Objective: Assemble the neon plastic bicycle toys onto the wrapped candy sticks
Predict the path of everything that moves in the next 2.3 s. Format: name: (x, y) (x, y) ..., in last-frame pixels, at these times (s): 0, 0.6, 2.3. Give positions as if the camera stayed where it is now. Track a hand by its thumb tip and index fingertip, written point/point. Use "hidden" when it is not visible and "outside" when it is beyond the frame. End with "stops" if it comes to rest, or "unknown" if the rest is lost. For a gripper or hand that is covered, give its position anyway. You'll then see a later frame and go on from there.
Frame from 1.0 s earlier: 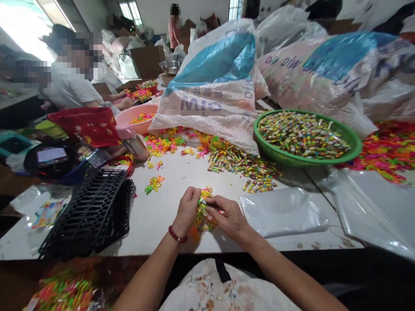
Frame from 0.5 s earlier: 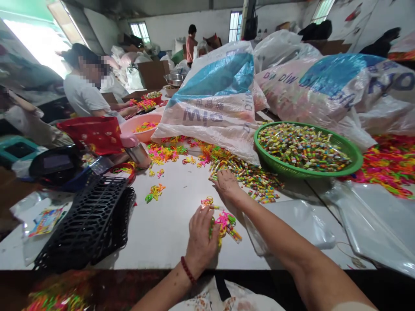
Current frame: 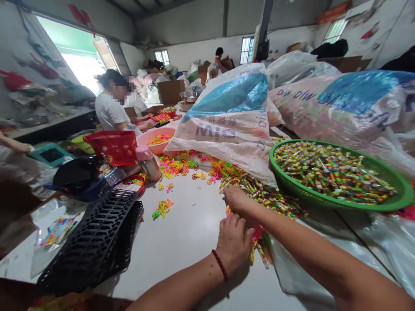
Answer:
bunch of wrapped candy sticks: hidden (248, 219) (236, 256)
left hand: (249, 227)/(247, 224) (201, 176)/(202, 172) (217, 230)/(217, 231)

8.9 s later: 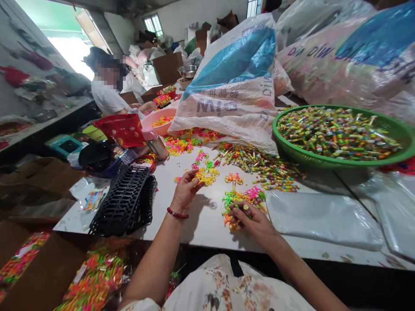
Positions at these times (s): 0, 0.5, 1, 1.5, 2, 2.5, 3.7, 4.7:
bunch of wrapped candy sticks: (243, 208) (234, 220) (224, 228) (230, 227) (230, 227) (229, 226) (234, 214) (223, 217)
yellow toy bicycle: (202, 177) (220, 215) (210, 221) (208, 227) (213, 225) (215, 222) (218, 224) (218, 224)
orange toy bicycle with red wheel: hidden hidden hidden hidden hidden hidden (181, 177) (190, 195)
left hand: (201, 179)/(198, 171) (217, 212)/(213, 203) (204, 209)/(212, 213) (207, 215)/(209, 215) (211, 214)/(212, 220) (211, 212)/(212, 218) (173, 173)/(178, 173) (192, 193)/(188, 190)
right hand: (233, 207)/(231, 209) (225, 221)/(224, 220) (217, 230)/(214, 229) (222, 227)/(226, 226) (224, 226)/(223, 225) (221, 229)/(220, 226) (229, 215)/(227, 211) (219, 220)/(216, 212)

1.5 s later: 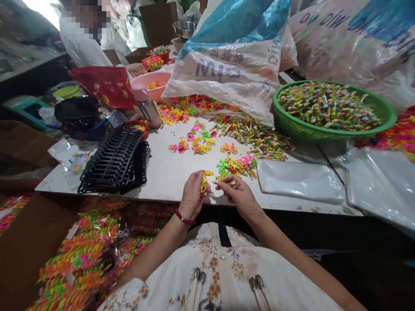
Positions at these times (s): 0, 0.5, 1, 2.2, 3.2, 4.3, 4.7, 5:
bunch of wrapped candy sticks: (226, 182) (226, 182) (224, 183) (230, 173) (219, 175) (223, 177) stops
yellow toy bicycle: (206, 182) (211, 181) (212, 180) (214, 181) (214, 181) hidden hidden hidden
orange toy bicycle with red wheel: hidden hidden hidden (178, 140) (188, 155) (214, 174) stops
left hand: (205, 172)/(206, 175) (208, 172)/(208, 178) (208, 172)/(208, 178) (170, 136)/(174, 136) (190, 154)/(186, 151) (214, 168)/(210, 166) (213, 167)/(209, 170) (214, 169)/(210, 170)
right hand: (219, 181)/(221, 183) (220, 180)/(219, 182) (217, 185)/(215, 184) (226, 173)/(223, 172) (216, 176)/(212, 172) (217, 177)/(215, 176) stops

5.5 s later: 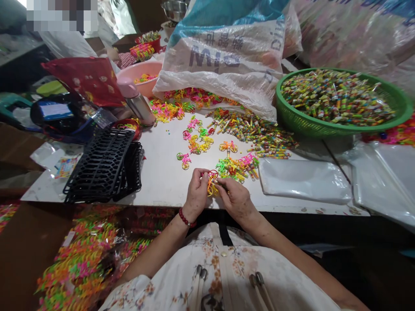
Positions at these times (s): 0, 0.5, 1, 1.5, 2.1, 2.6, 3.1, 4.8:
orange toy bicycle on candy stick: (228, 148) (228, 148) (228, 148) (228, 148) (228, 146) (214, 152) hidden hidden
pink toy bicycle with green wheel: (184, 160) (184, 160) (184, 160) (184, 160) (184, 158) (180, 161) (178, 157) (202, 179)
left hand: (209, 173)/(209, 174) (211, 174)/(212, 176) (210, 173)/(211, 176) (206, 175)/(206, 180) (184, 157)/(178, 155) (180, 160)/(179, 155) (181, 157)/(177, 152) (202, 165)/(201, 172)
right hand: (218, 186)/(214, 184) (219, 186)/(214, 184) (219, 186)/(214, 184) (213, 192)/(208, 193) (231, 150)/(233, 155) (222, 153)/(223, 154) (254, 148)/(254, 150) (210, 181)/(206, 180)

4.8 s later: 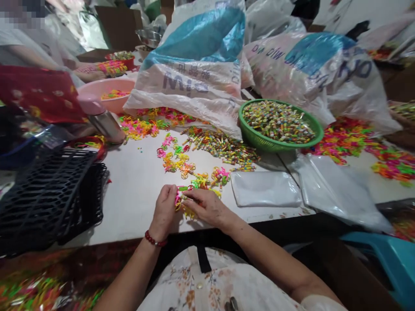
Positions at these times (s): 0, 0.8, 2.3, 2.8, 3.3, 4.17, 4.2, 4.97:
pink toy bicycle with green wheel: (178, 199) (168, 196) stops
orange and yellow toy bicycle: hidden (172, 165) hidden hidden (152, 213) (167, 211) (168, 210) (192, 209)
few striped candy sticks: (189, 195) (220, 170) hidden hidden (151, 212) (169, 218) (171, 219) hidden
left hand: (176, 184)/(176, 192) (172, 159)/(165, 160) unknown
right hand: (185, 201)/(181, 200) (219, 171)/(218, 170) unknown

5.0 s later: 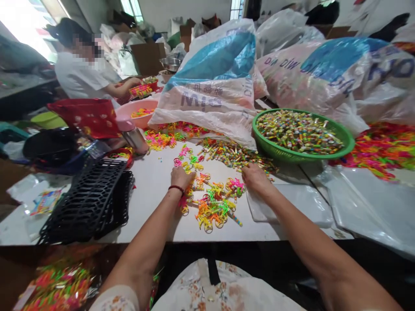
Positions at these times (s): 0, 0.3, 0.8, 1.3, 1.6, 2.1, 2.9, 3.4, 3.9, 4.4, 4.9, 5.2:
yellow toy bicycle with dark wheel: hidden (182, 171) (176, 188) (186, 198) (190, 200) (194, 203) (212, 191) (212, 191) hidden hidden hidden hidden
pink toy bicycle: hidden hidden hidden hidden hidden hidden (179, 162) (178, 164) (182, 196) (195, 205) (196, 210) (197, 215)
few striped candy sticks: hidden (245, 164) (223, 177) (201, 194) (200, 196) (202, 200) (225, 192) (222, 196) (205, 198) (205, 200) (205, 205) (207, 213)
left hand: (193, 172)/(184, 172) (187, 168)/(181, 167) (177, 174)/(174, 182) (185, 187)/(185, 193) (189, 190)/(190, 195) (192, 190)/(192, 196) (185, 163)/(180, 164) (181, 163)/(174, 161) (178, 191)/(184, 190) (196, 200)/(192, 197) (196, 195)/(193, 203) unknown
right hand: (245, 173)/(244, 175) (245, 173)/(243, 171) (221, 172)/(223, 174) (201, 194)/(198, 191) (198, 197)/(198, 195) (201, 198)/(198, 200) (221, 195)/(220, 188) (219, 197)/(217, 201) (204, 198)/(204, 199) (205, 203)/(205, 200) (204, 208)/(203, 205) (203, 216)/(198, 217)

